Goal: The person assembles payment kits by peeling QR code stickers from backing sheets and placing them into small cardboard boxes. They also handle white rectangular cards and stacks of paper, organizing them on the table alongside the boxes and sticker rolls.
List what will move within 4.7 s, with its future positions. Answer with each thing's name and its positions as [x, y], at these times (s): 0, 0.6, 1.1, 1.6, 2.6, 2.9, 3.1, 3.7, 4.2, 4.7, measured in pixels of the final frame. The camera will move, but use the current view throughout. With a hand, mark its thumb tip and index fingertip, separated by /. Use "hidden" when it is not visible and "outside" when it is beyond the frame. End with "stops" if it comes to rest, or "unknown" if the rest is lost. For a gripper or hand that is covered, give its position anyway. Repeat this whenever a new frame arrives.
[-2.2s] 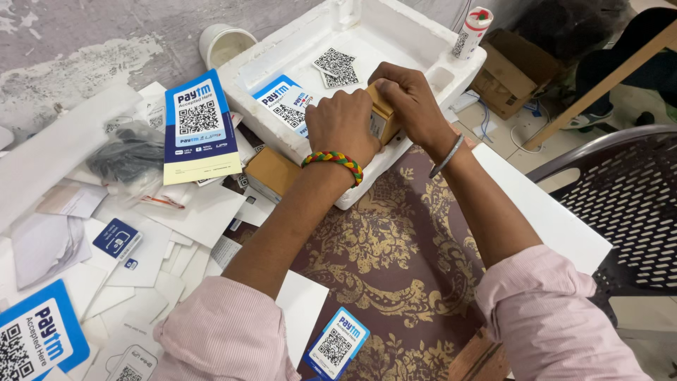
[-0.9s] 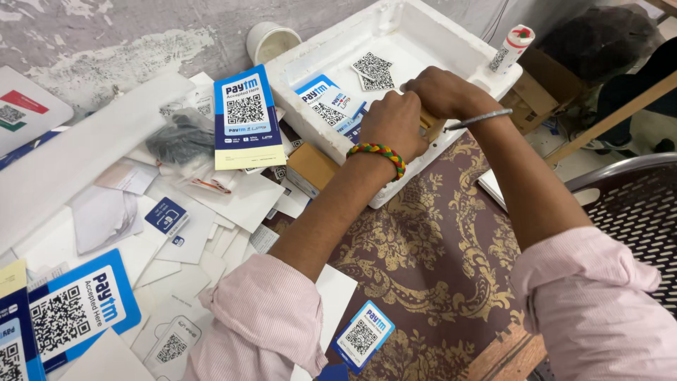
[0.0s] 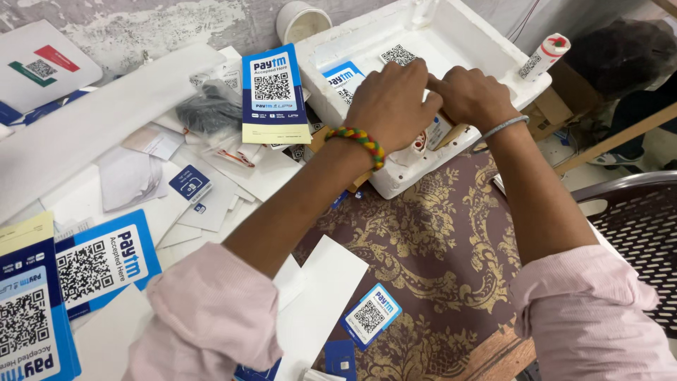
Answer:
small brown cardboard box with label: [446, 126] [434, 123] [440, 119] [437, 120] [415, 127] stops
small brown cardboard box with label: [320, 143] [320, 143] [320, 143] [320, 143] [320, 143] [320, 143] [320, 143] [310, 155] [329, 202] [305, 233]
left hand: [433, 97]/[414, 87] [418, 189]/[386, 118] [345, 228]/[314, 146] [280, 244]/[245, 171] [239, 240]/[224, 222] [229, 272]/[216, 252] [216, 320]/[200, 298] [220, 251]/[203, 232] [249, 261]/[224, 224] [307, 273]/[289, 212]
right hand: [430, 98]/[439, 100] [420, 94]/[421, 91] [420, 89]/[423, 91] [424, 77]/[428, 83] [316, 227]/[316, 176] [333, 233]/[344, 188] [329, 261]/[334, 222] [327, 188]/[335, 169] [367, 189]/[364, 189] [364, 195]/[338, 197]

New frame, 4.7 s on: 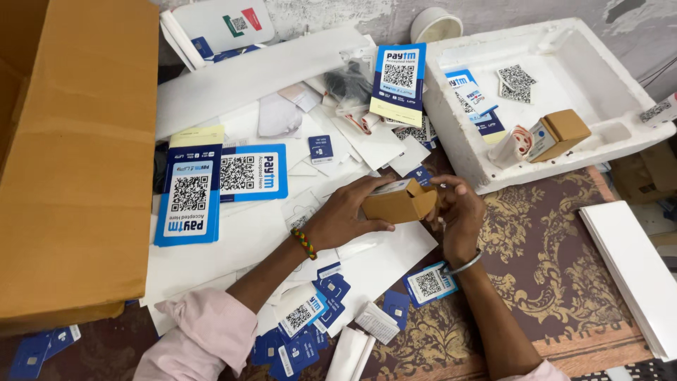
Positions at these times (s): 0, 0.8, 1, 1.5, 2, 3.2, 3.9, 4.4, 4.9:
left hand: [394, 232]/[395, 179] [388, 232]/[402, 180] [388, 230]/[397, 178] [390, 237]/[384, 200] [392, 215]/[383, 210] [394, 237]/[386, 194] [401, 224]/[401, 168] [396, 216]/[397, 177] [390, 205]/[395, 181]
right hand: [461, 187]/[435, 183] [427, 200]/[415, 209] [427, 204]/[414, 209] [397, 221]/[399, 202] [413, 205]/[399, 196] [392, 225]/[397, 194] [402, 215]/[420, 175] [401, 213]/[416, 182] [390, 222]/[397, 195]

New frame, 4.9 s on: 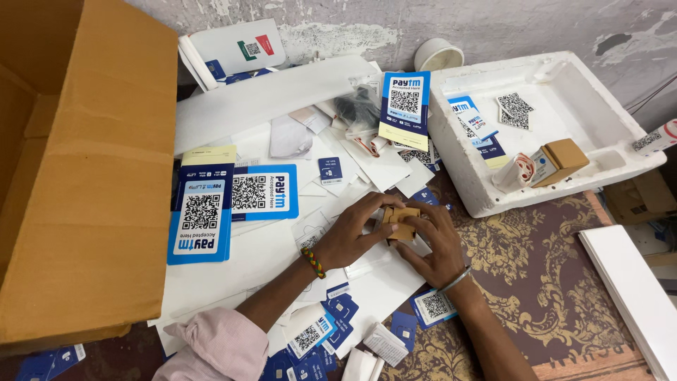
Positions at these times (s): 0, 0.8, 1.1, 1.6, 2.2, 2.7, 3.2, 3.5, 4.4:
small brown cardboard box with label: [400, 223] [565, 103] [574, 114] stops
stack of long white backing sheets: [353, 196] [353, 196] [353, 196] [353, 223] [418, 252] [423, 266] [421, 284] [423, 280] [419, 307]
left hand: [397, 229]/[402, 205] [390, 218]/[386, 189] [379, 201]/[380, 201] [353, 173]/[357, 172] [350, 171]/[353, 158] [452, 318]/[452, 255] [435, 303]/[421, 245] [436, 341]/[438, 278] [442, 370]/[441, 302]
right hand: [396, 245]/[404, 218] [503, 148]/[506, 131] [387, 259]/[391, 211] [333, 262]/[363, 199] [434, 316]/[460, 244] [431, 353]/[463, 282] [423, 358]/[452, 298] [410, 351]/[451, 287] [404, 364]/[429, 280]

